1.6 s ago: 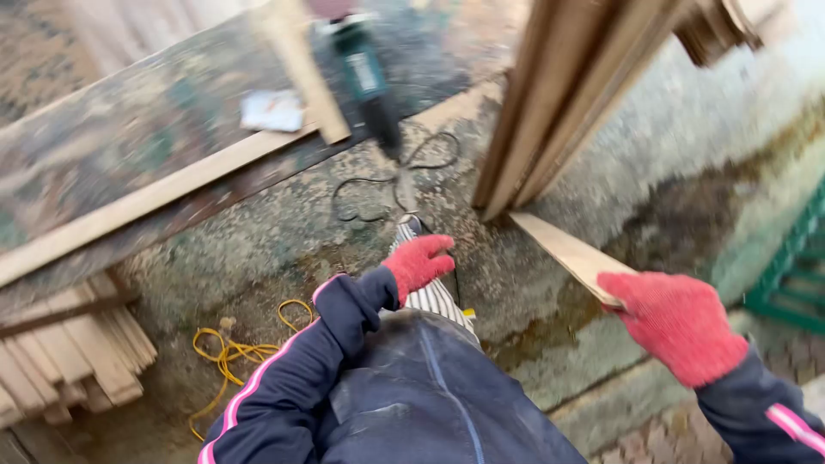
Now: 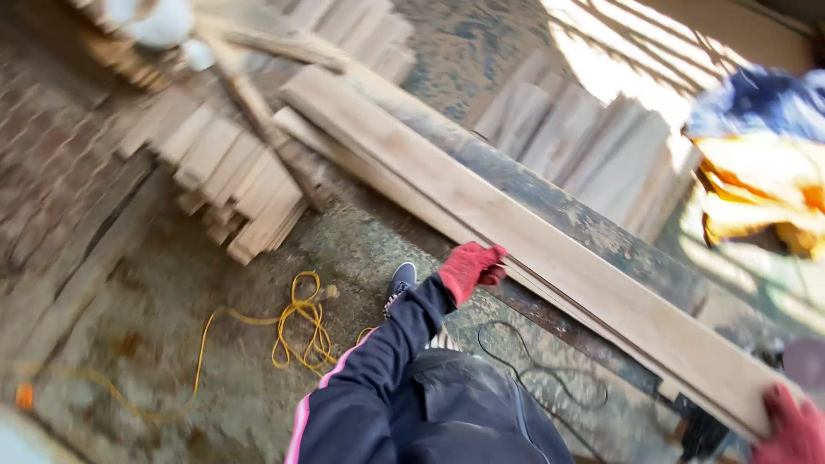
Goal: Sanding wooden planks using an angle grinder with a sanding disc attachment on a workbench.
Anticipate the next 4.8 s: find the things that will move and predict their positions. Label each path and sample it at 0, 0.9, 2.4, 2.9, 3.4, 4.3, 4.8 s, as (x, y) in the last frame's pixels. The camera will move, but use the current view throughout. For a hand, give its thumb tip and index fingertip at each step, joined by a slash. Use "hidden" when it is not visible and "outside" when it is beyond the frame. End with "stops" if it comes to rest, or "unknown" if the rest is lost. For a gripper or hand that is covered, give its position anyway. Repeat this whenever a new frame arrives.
long grooved wooden plank: (522, 237) (454, 211) (439, 217) (439, 225) (473, 236) (457, 230) (444, 226)
small metal scraper blade: (665, 340) (665, 340) (664, 353) (780, 455) outside outside outside
left hand: (504, 250)/(491, 260) (529, 250)/(521, 215) (496, 278)/(532, 239) (485, 281)/(522, 249) (569, 306)/(574, 269) (615, 364)/(645, 343) (644, 360)/(654, 346)
right hand: (755, 425)/(770, 392) (657, 332)/(678, 321) (627, 363)/(651, 343) outside outside (719, 455)/(741, 456) unknown

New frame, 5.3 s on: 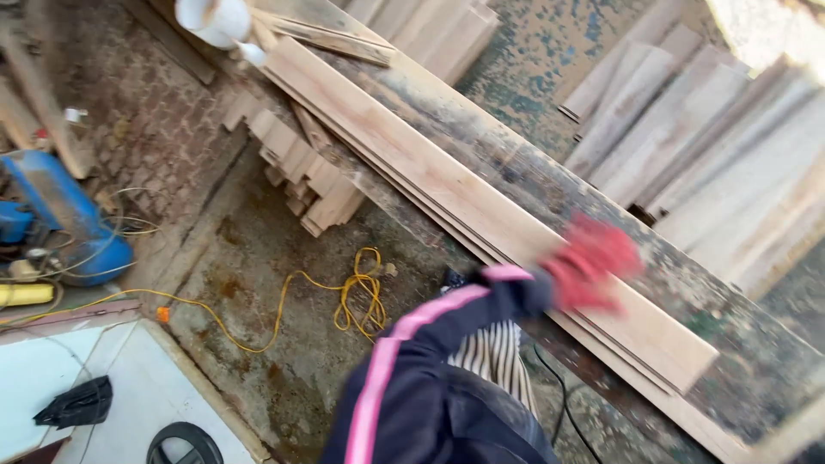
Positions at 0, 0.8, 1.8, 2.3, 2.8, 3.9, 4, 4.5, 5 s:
long grooved wooden plank: (470, 200) (468, 205) (470, 191) (470, 195) (445, 179) stops
green angle grinder with sanding disc: outside outside outside outside (719, 431) (491, 307) (493, 311) (489, 275) (484, 244)
left hand: (616, 305)/(634, 259) (517, 231)/(507, 185) (608, 301)/(613, 252) (600, 323)/(610, 272) (560, 378)/(585, 382) (438, 259)/(459, 270) (442, 261)/(461, 273) (434, 277)/(466, 258) (446, 251)/(469, 238)
right hand: (693, 382)/(768, 360) (572, 316)/(607, 273) (743, 437)/outside outside (626, 445)/(623, 420) (396, 300)/(436, 274) (401, 304)/(441, 280) (404, 287)/(428, 272) (401, 255)/(420, 257)

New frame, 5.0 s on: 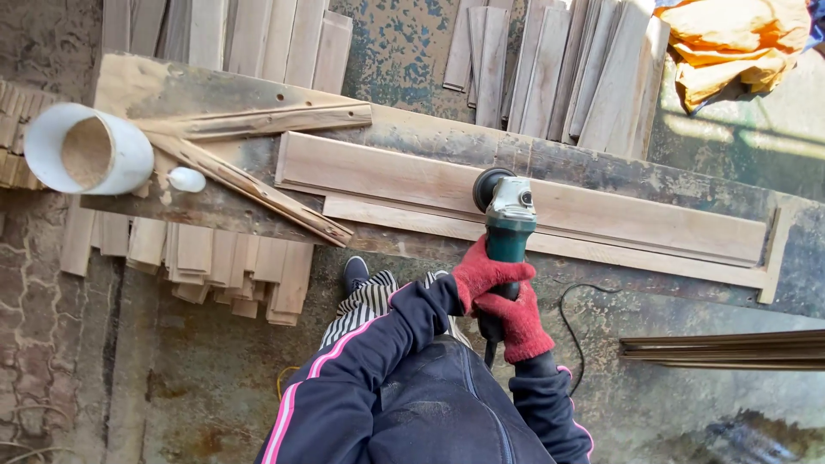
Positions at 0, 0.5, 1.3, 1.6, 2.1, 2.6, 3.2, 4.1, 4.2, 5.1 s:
green angle grinder with sanding disc: (507, 240) (494, 235) (419, 215) (386, 204) (359, 200) (459, 215) (532, 225) (349, 187) (340, 188) (392, 207)
left hand: (541, 272)/(517, 244) (517, 275)/(496, 245) (450, 242)/(430, 221) (420, 230)/(401, 211) (391, 220)/(371, 206) (480, 241)/(462, 221) (545, 256)/(524, 232) (384, 207)/(370, 195) (376, 208)/(361, 197) (422, 228)/(406, 215)
right hand: (475, 301)/(491, 291) (458, 293)/(470, 284) (395, 282)/(406, 267) (364, 273)/(376, 255) (350, 264)/(360, 242) (438, 274)/(448, 258) (499, 273)/(511, 264) (334, 250)/(349, 230) (330, 251)/(344, 230) (386, 268)/(393, 253)

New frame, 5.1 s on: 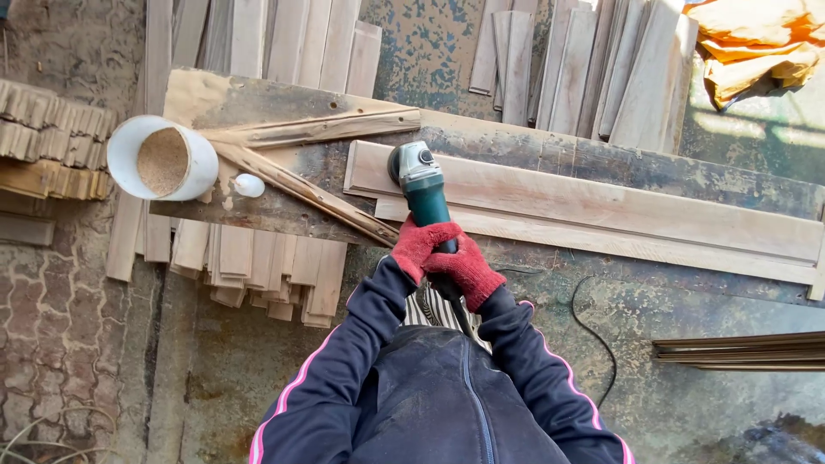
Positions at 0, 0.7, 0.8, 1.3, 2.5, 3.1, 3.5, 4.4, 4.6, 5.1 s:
green angle grinder with sanding disc: (427, 204) (511, 219) (489, 216) (399, 205) (447, 193) (449, 200) (392, 205) (435, 206) (496, 215) (433, 195)
left hand: (456, 226)/(436, 213) (526, 251)/(506, 228) (509, 247)/(488, 226) (429, 223)/(409, 212) (473, 221)/(456, 203) (476, 230)/(458, 209) (422, 210)/(409, 200) (458, 214)/(445, 201) (518, 227)/(503, 212) (454, 199)/(442, 193)
right hand: (426, 267)/(431, 251) (481, 278)/(492, 266) (466, 279)/(476, 265) (396, 274)/(401, 256) (428, 263)/(438, 245) (424, 268)/(437, 252) (392, 274)/(406, 254) (422, 269)/(437, 252) (459, 277)/(477, 262) (416, 261)/(432, 243)

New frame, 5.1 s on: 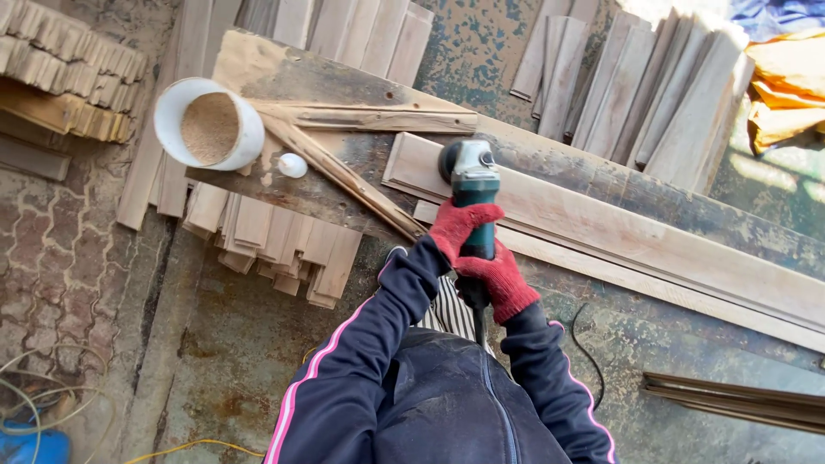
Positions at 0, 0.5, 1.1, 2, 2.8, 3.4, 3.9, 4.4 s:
green angle grinder with sanding disc: (474, 202) (464, 193) (496, 206) (549, 233) (479, 222) (527, 231) (535, 237) (513, 230)
left hand: (494, 209)/(481, 200) (488, 201)/(476, 194) (518, 218)/(499, 205) (562, 248)/(546, 231) (504, 235)/(486, 223) (549, 245)/(526, 227) (554, 246)/(533, 230) (535, 234)/(511, 222)
right hand: (449, 269)/(467, 252) (448, 256)/(464, 241) (466, 274)/(482, 258) (512, 290)/(528, 278) (461, 288)/(477, 267) (496, 288)/(510, 275) (515, 293)/(526, 283) (503, 290)/(515, 273)

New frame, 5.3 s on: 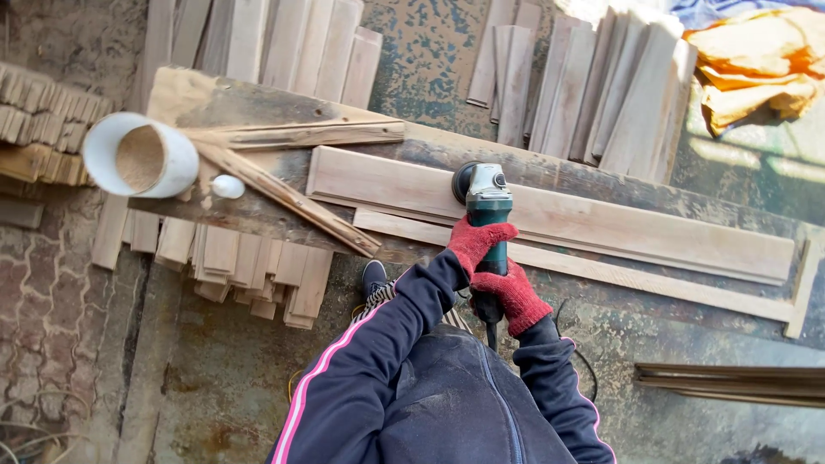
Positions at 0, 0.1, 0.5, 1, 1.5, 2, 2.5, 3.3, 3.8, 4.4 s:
green angle grinder with sanding disc: (487, 220) (473, 218) (394, 203) (373, 201) (482, 214) (508, 232) (397, 216) (417, 223) (511, 242) (432, 229)
left hand: (521, 231)/(495, 219) (506, 226)/(481, 216) (419, 203)/(405, 201) (401, 199)/(388, 201) (502, 223)/(484, 212) (540, 245)/(514, 231) (422, 219)/(407, 215) (441, 232)/(427, 221) (540, 262)/(519, 243) (464, 241)/(446, 228)
right hand: (465, 285)/(477, 271) (452, 281)/(464, 267) (385, 268)/(398, 253) (363, 266)/(378, 248) (461, 275)/(472, 264) (477, 291)/(489, 278) (382, 283)/(399, 266) (393, 289)/(410, 272) (468, 299)/(481, 289) (399, 296)/(415, 280)

